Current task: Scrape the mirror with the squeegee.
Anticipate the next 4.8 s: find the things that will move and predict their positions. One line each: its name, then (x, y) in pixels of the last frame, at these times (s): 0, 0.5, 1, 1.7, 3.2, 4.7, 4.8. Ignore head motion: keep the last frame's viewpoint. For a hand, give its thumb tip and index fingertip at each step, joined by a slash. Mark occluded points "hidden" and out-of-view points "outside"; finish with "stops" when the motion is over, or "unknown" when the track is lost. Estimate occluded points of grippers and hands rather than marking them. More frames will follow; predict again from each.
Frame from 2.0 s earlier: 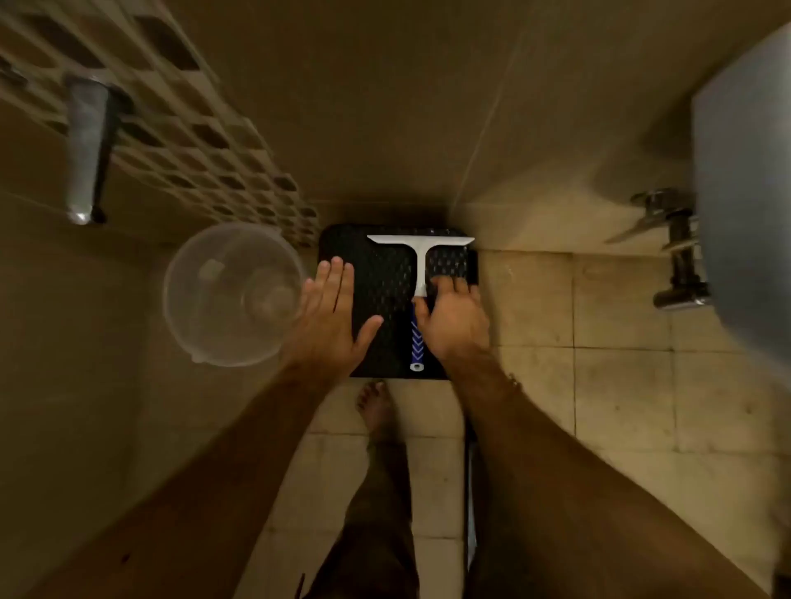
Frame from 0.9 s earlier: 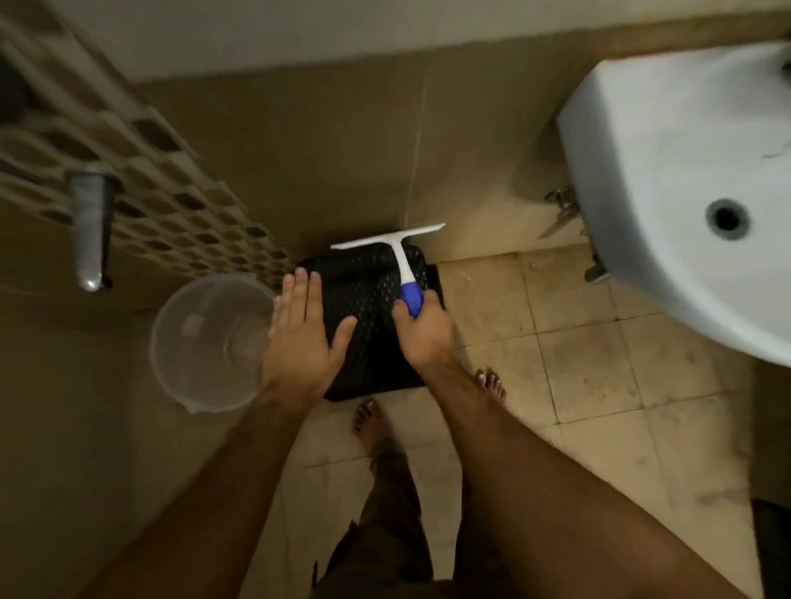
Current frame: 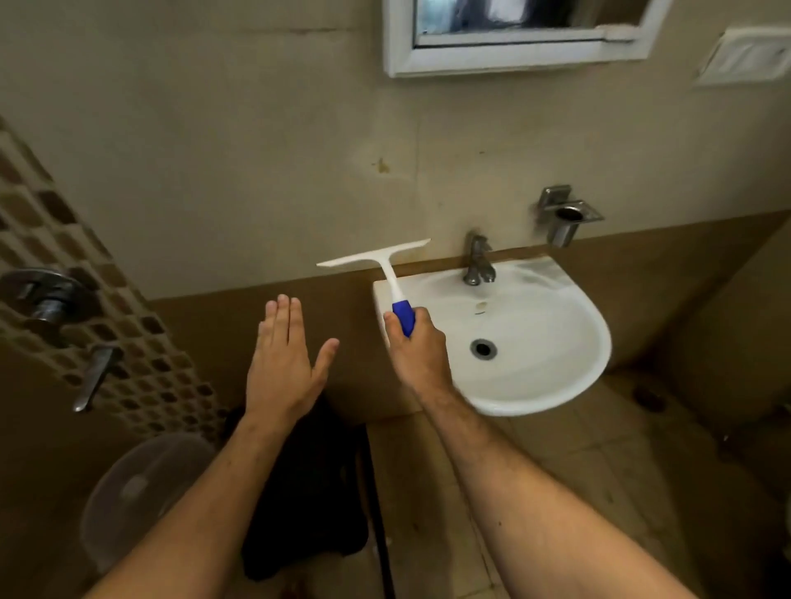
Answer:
white squeegee with blue handle: (392, 279) (478, 143) outside outside outside outside outside
left hand: (332, 336)/(289, 296) (409, 212)/(348, 155) (459, 6)/outside outside outside outside outside
right hand: (389, 310)/(401, 320) (475, 192)/(479, 209) outside/(541, 15) outside outside outside outside

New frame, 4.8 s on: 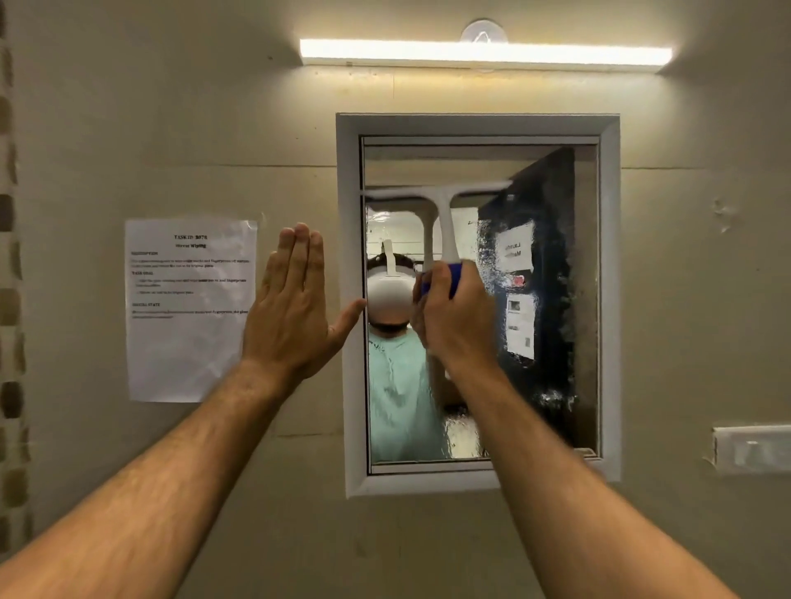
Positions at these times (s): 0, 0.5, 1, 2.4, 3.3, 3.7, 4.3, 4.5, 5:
white squeegee with blue handle: (447, 231) (448, 227) (446, 245) (445, 254) (446, 305) (447, 344) (447, 369) (447, 320) (448, 367)
left hand: (362, 297)/(309, 230) (360, 298)/(309, 230) (364, 301)/(314, 234) (370, 328)/(322, 262) (363, 347)/(314, 282) (364, 357)/(317, 294) (367, 374)/(319, 310) (365, 372)/(316, 307) (366, 386)/(317, 322)
right hand: (439, 258)/(438, 267) (441, 254)/(440, 262) (436, 273)/(436, 278) (446, 274)/(434, 292) (449, 332)/(430, 353) (449, 380)/(432, 389) (448, 400)/(424, 400) (449, 348)/(429, 367) (445, 400)/(429, 404)

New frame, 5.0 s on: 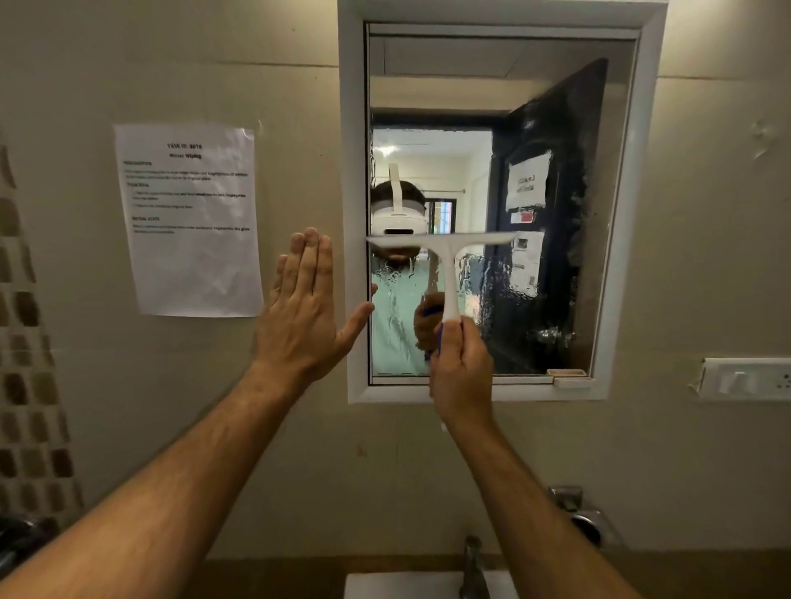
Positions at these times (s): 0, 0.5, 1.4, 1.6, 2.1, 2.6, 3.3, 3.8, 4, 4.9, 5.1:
white squeegee with blue handle: (450, 283) (446, 316) (453, 285) (446, 346) (448, 314) (453, 311) (451, 357) (454, 352) (452, 410) (465, 293) (467, 318)
left hand: (368, 299)/(319, 235) (372, 313)/(324, 250) (374, 314)/(325, 248) (371, 316)/(322, 249) (383, 314)/(334, 249) (373, 342)/(325, 279) (375, 334)/(323, 266) (381, 347)/(327, 278) (384, 357)/(331, 287) (382, 315)/(324, 235) (381, 306)/(322, 225)
right hand: (445, 314)/(430, 319) (444, 351)/(429, 342) (454, 319)/(436, 325) (447, 384)/(431, 396) (450, 351)/(432, 348) (454, 347)/(438, 359) (454, 391)/(440, 407) (457, 387)/(443, 402) (454, 447)/(444, 463) (468, 321)/(446, 329) (473, 345)/(452, 340)

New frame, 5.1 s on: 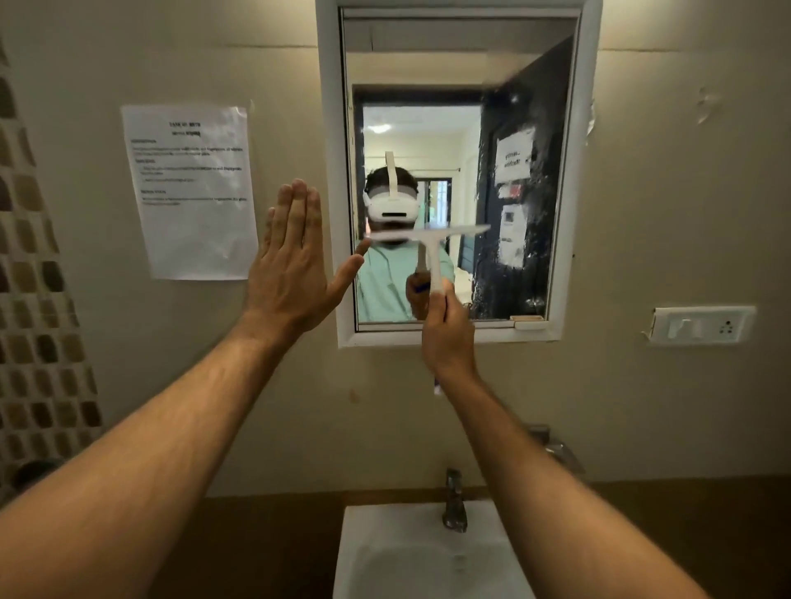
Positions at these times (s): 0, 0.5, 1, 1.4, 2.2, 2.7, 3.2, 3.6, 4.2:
white squeegee with blue handle: (434, 267) (417, 180) (422, 180) (420, 208) (420, 136) (422, 110) (418, 142) (417, 118) (414, 107)
left hand: (358, 253)/(307, 187) (356, 222)/(306, 160) (358, 223)/(313, 162) (354, 214)/(310, 149) (343, 186)/(297, 121) (350, 178)/(302, 113) (358, 199)/(313, 133) (363, 192)/(318, 129) (359, 199)/(311, 140)
right hand: (437, 288)/(423, 287) (419, 201)/(400, 215) (427, 212)/(409, 228) (425, 237)/(409, 249) (424, 158)/(405, 180) (424, 131)/(404, 155) (423, 173)/(403, 189) (420, 147)/(402, 166) (415, 129)/(399, 151)

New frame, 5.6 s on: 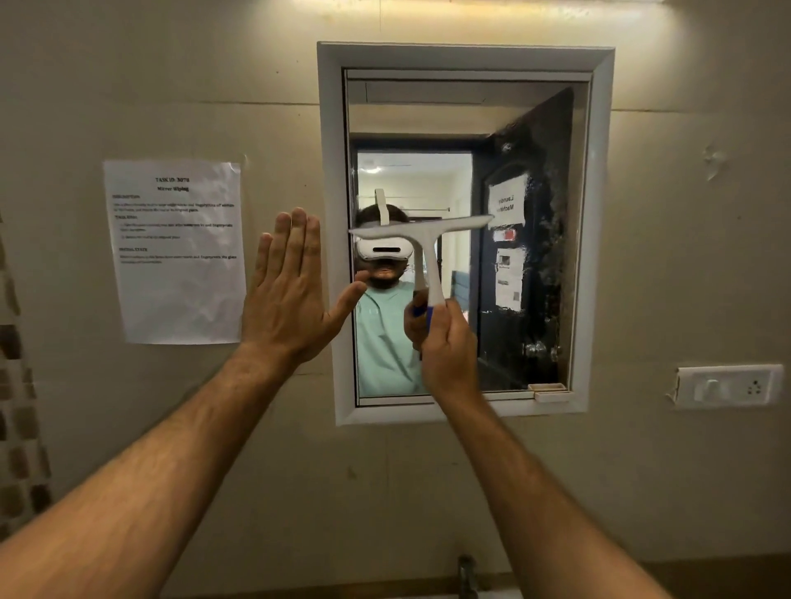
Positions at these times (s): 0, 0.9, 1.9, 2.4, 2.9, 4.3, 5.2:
white squeegee with blue handle: (431, 269) (429, 305) (432, 373) (426, 306) (432, 421) (418, 185) (449, 277)
left hand: (360, 281)/(308, 216) (367, 289)/(315, 224) (352, 320)/(299, 260) (364, 322)/(311, 263) (357, 334)/(303, 274) (372, 286)/(316, 225) (390, 301)/(341, 239)
right hand: (438, 300)/(423, 309) (432, 340)/(424, 330) (436, 412)/(422, 416) (433, 345)/(426, 336) (437, 463)/(426, 478) (423, 215)/(406, 227) (456, 312)/(438, 326)

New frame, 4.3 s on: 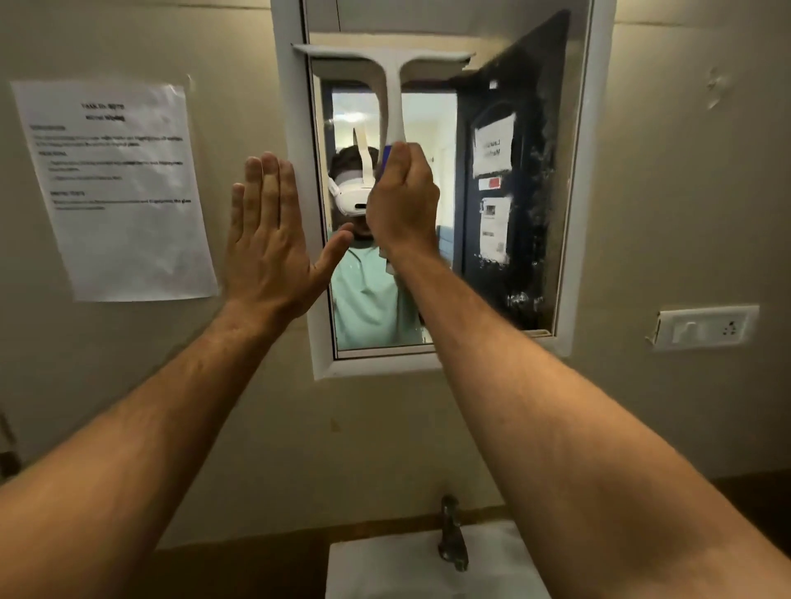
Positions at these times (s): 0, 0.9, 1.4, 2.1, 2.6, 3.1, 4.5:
white squeegee with blue handle: (394, 105) (431, 216) (466, 168) (491, 198) (481, 271) (490, 332) (485, 384)
left hand: (345, 227)/(277, 157) (366, 244)/(307, 173) (385, 238)/(327, 165) (430, 249)/(378, 171) (439, 275)/(386, 201) (437, 313)/(378, 241) (454, 377)/(399, 302)
right hand: (400, 142)/(381, 158) (438, 255)/(419, 271) (473, 203)/(448, 225) (498, 226)/(470, 244) (493, 307)/(474, 295) (502, 368)/(484, 381) (494, 421)/(481, 434)

